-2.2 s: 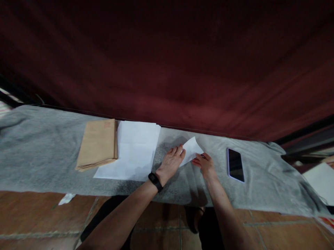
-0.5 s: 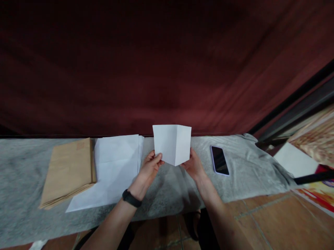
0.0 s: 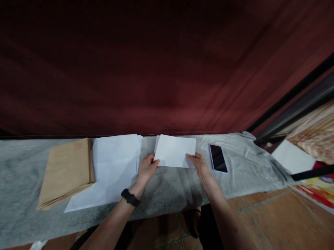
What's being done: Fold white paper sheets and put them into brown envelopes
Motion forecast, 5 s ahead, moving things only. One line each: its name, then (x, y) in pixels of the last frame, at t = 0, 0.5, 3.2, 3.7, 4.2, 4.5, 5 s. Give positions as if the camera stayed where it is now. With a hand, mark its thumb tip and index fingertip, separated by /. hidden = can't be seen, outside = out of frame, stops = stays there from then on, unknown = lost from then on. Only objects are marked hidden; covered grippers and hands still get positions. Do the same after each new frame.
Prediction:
white paper sheet: (175, 151) (175, 154) (177, 157) stops
right hand: (186, 155)/(187, 155) (189, 152)/(191, 158) (218, 165)/(220, 158) (221, 163)/(220, 159) unknown

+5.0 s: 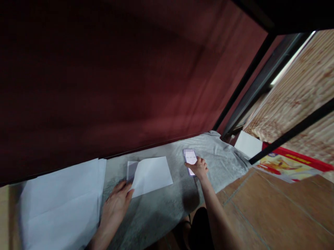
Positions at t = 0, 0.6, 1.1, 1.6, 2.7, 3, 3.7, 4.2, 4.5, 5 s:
white paper sheet: (150, 175) (150, 176) (149, 172) (148, 177) (149, 193) (150, 192) (144, 186) (150, 205) stops
left hand: (130, 190)/(132, 187) (131, 190)/(131, 187) (132, 185)/(132, 185) (122, 190)/(131, 186) (129, 222)/(146, 210) (127, 226)/(145, 209) (124, 204)/(126, 206) (135, 223)/(146, 212) (135, 224)/(146, 213) (132, 225)/(145, 215)
right hand: (187, 165)/(197, 158) (187, 164)/(197, 158) (188, 157)/(194, 152) (168, 163)/(164, 161) (176, 198)/(170, 190) (176, 201)/(172, 194) (165, 188)/(163, 186) (168, 203)/(168, 202) (167, 209)/(165, 208) (170, 211)/(165, 204)

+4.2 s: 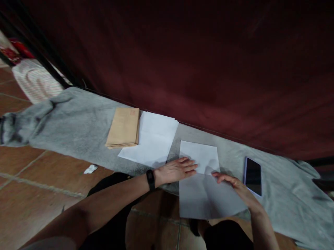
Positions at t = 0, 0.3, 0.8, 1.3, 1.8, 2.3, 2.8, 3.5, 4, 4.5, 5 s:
white paper sheet: (202, 174) (201, 175) (203, 176) (200, 158) (198, 158) (198, 158) (201, 156) (199, 157) (201, 157) (204, 156) (199, 169)
left hand: (188, 176)/(197, 176) (187, 176)/(195, 176) (186, 175)/(196, 177) (183, 157)/(181, 159) (181, 158)/(183, 149) (181, 157)/(184, 152) (193, 161)/(198, 153) (192, 162)/(191, 149) (192, 162)/(190, 150) (192, 145)/(184, 133) (197, 158)/(193, 159)
right hand: (222, 186)/(218, 185) (221, 190)/(213, 187) (223, 194)/(214, 184) (218, 166)/(217, 163) (203, 163)/(205, 152) (208, 164)/(214, 156) (197, 164)/(199, 154) (216, 164)/(220, 159) (217, 164)/(216, 166) (225, 160)/(224, 162) (220, 157)/(219, 159)

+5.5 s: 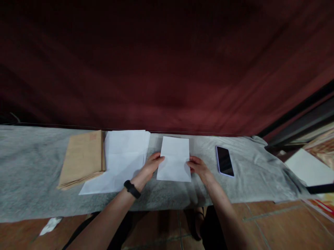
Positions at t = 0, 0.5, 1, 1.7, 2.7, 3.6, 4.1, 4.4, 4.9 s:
white paper sheet: (174, 158) (179, 151) (177, 165) (177, 158) stops
left hand: (167, 158)/(166, 158) (168, 153)/(166, 155) (164, 163)/(169, 161) (163, 162)/(166, 159) (169, 162)/(172, 155) (172, 165)/(173, 155) (173, 166)/(172, 155) (168, 166)/(167, 154) (179, 171)/(181, 160)
right hand: (186, 163)/(185, 162) (191, 153)/(190, 156) (192, 163)/(186, 162) (189, 164)/(190, 161) (179, 168)/(183, 157) (174, 166)/(175, 155) (180, 167)/(183, 156) (185, 168)/(187, 157) (185, 167)/(187, 157)

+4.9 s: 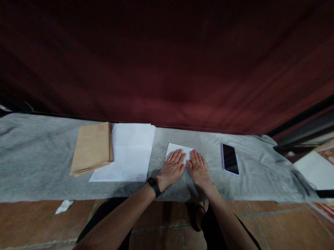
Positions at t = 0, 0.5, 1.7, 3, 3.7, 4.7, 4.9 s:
left hand: (184, 166)/(186, 155) (180, 166)/(182, 154) (178, 159)/(179, 150) (177, 158)/(171, 147) (177, 159)/(171, 147) stops
right hand: (190, 162)/(191, 153) (182, 161)/(184, 150) (181, 160)/(182, 151) (186, 160)/(190, 151) (185, 160)/(186, 150) (185, 153)/(184, 145) (186, 156)/(187, 148)

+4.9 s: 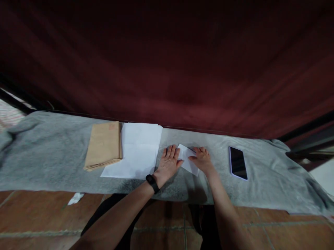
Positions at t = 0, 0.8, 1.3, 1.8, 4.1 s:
white paper sheet: (188, 159) (190, 145) (192, 145) (188, 152) (191, 158)
brown envelope: (103, 143) (103, 143) (103, 143) (103, 143) (84, 143)
left hand: (182, 161)/(179, 150) (183, 154)/(184, 159) (177, 147)/(180, 154) (176, 154)/(172, 144) (93, 152)/(88, 153)
right hand: (191, 157)/(193, 150) (195, 150)/(196, 151) (198, 150)/(198, 147) (204, 146)/(193, 149) (200, 160)/(201, 154)

